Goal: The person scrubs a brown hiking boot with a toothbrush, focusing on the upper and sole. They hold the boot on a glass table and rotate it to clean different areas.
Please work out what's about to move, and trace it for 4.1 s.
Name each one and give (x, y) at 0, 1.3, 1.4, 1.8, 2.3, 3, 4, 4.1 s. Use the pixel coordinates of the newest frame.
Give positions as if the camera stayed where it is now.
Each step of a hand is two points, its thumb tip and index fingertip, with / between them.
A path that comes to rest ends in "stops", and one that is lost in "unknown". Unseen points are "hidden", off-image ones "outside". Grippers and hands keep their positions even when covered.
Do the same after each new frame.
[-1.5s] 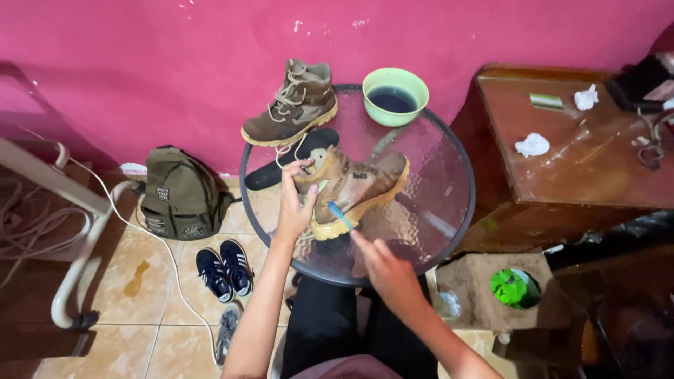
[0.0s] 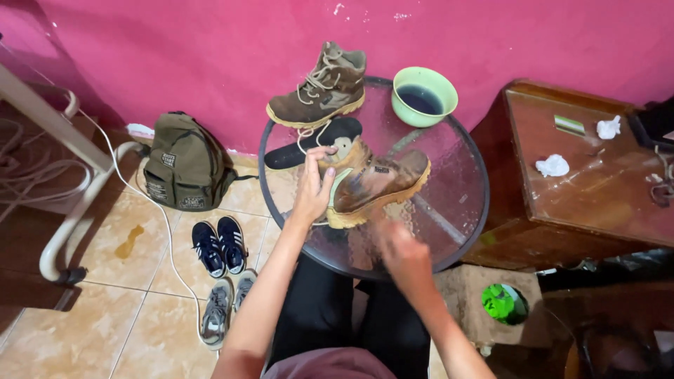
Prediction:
blue toothbrush: (374, 219) (358, 229) (369, 223) (382, 222) (385, 226) (394, 226) (393, 203) (393, 207)
right hand: (382, 236)/(381, 227) (373, 256)/(367, 240) (383, 247)/(379, 231) (391, 248)/(386, 233) (395, 248)/(396, 237) (374, 226)/(377, 216) (401, 217)/(402, 206) (400, 225)/(401, 211)

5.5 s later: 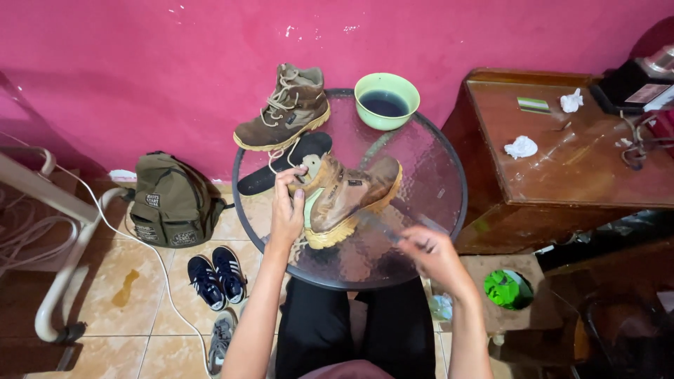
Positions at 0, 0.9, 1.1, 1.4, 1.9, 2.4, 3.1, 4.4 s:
blue toothbrush: (385, 231) (386, 220) (396, 211) (385, 225) (379, 230) (384, 225) (391, 207) (381, 219)
left hand: (299, 187)/(300, 185) (296, 185)/(298, 184) (295, 184)/(298, 183) (294, 184)/(296, 183) (295, 184)/(297, 183) (299, 189)/(299, 187) (305, 200)/(299, 188) (292, 190)/(286, 182)
right hand: (398, 241)/(398, 235) (396, 235)/(395, 227) (404, 231)/(405, 225) (398, 237)/(397, 235) (392, 241)/(391, 232) (396, 236)/(396, 231) (400, 223)/(399, 220) (391, 233)/(392, 224)

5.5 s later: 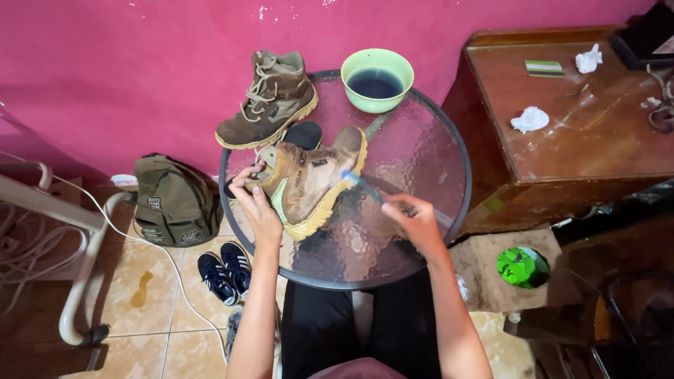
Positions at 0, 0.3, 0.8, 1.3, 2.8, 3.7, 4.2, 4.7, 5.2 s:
blue toothbrush: (371, 192) (381, 185) (382, 183) (382, 186) (362, 208) (363, 186) (366, 179) (355, 186) (339, 203)
left hand: (254, 184)/(257, 182) (255, 186)/(256, 183) (263, 188)/(260, 184) (278, 195)/(269, 184) (270, 190)/(265, 184) (265, 188)/(264, 184) (269, 190)/(266, 185) (267, 188)/(265, 184) (273, 187)/(266, 185)
right hand: (383, 209)/(387, 200) (389, 202)/(390, 193) (388, 200)/(390, 191) (391, 200)/(392, 195) (372, 216)/(373, 208) (373, 198)/(373, 187) (379, 197)/(379, 187) (368, 202)/(367, 191) (354, 214)/(350, 201)

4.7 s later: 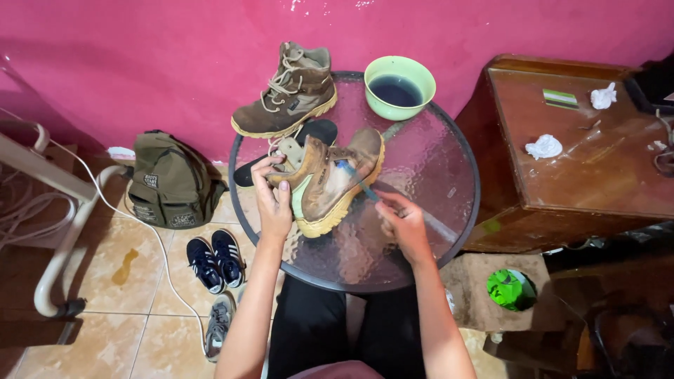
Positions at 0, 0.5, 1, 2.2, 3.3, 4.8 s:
brown hiking boot: (331, 180) (331, 181) (327, 183) (328, 184) (332, 180) (336, 199)
blue toothbrush: (365, 188) (348, 204) (341, 172) (331, 175) (349, 231) (390, 204)
left hand: (282, 179)/(278, 175) (289, 179)/(280, 176) (314, 187)/(285, 178) (310, 191)/(296, 175) (304, 185)/(287, 171) (292, 188)/(285, 183)
right hand: (377, 206)/(376, 195) (361, 217)/(359, 203) (349, 194)/(350, 180) (335, 200)/(335, 179) (358, 256)/(350, 234) (392, 222)/(393, 208)

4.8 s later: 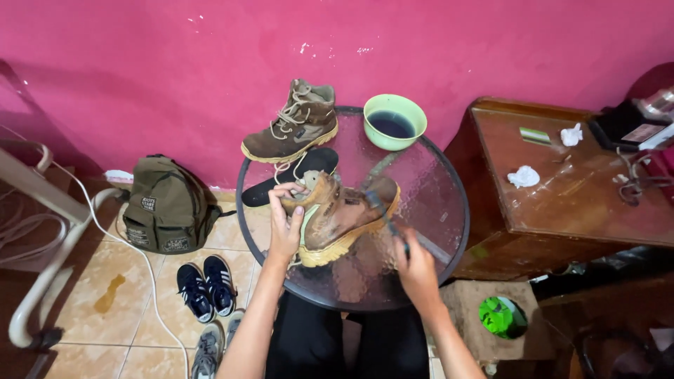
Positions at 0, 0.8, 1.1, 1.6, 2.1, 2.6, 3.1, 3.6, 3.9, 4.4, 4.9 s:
blue toothbrush: (390, 223) (388, 225) (355, 242) (355, 242) (388, 225) (394, 226) (352, 248) (352, 249) (337, 261) (349, 237) (345, 224)
right hand: (392, 240)/(392, 226) (396, 250)/(395, 232) (366, 267)/(363, 251) (368, 265)/(364, 247) (389, 246)/(391, 233) (396, 250)/(395, 235) (365, 278)/(362, 254) (368, 276)/(362, 256) (353, 290)/(349, 266) (362, 263)/(359, 242) (356, 248)/(352, 236)

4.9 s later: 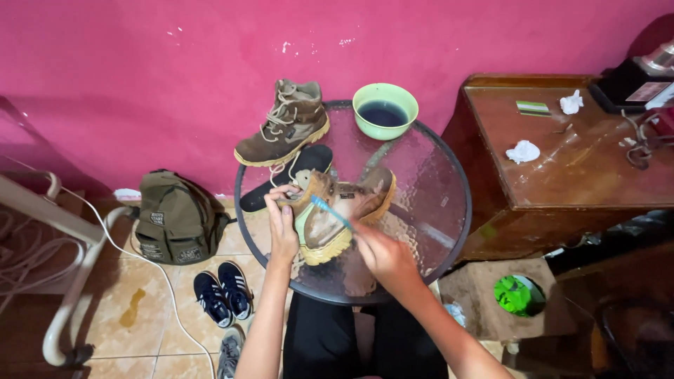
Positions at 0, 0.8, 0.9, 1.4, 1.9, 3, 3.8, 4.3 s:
blue toothbrush: (339, 217) (364, 232) (359, 243) (395, 214) (397, 212) (405, 216) (405, 197) (401, 207)
left hand: (283, 204)/(289, 202) (301, 202)/(291, 199) (297, 201)/(287, 199) (298, 202)/(289, 199) (301, 201)/(290, 198) (309, 206)/(294, 200) (318, 203)/(291, 201) (315, 202)/(291, 200)
right hand: (352, 240)/(347, 228) (375, 257)/(374, 244) (377, 270)/(370, 248) (407, 237)/(406, 223) (404, 233)/(400, 215) (414, 232)/(409, 218) (411, 218)/(407, 204) (411, 234)/(405, 221)

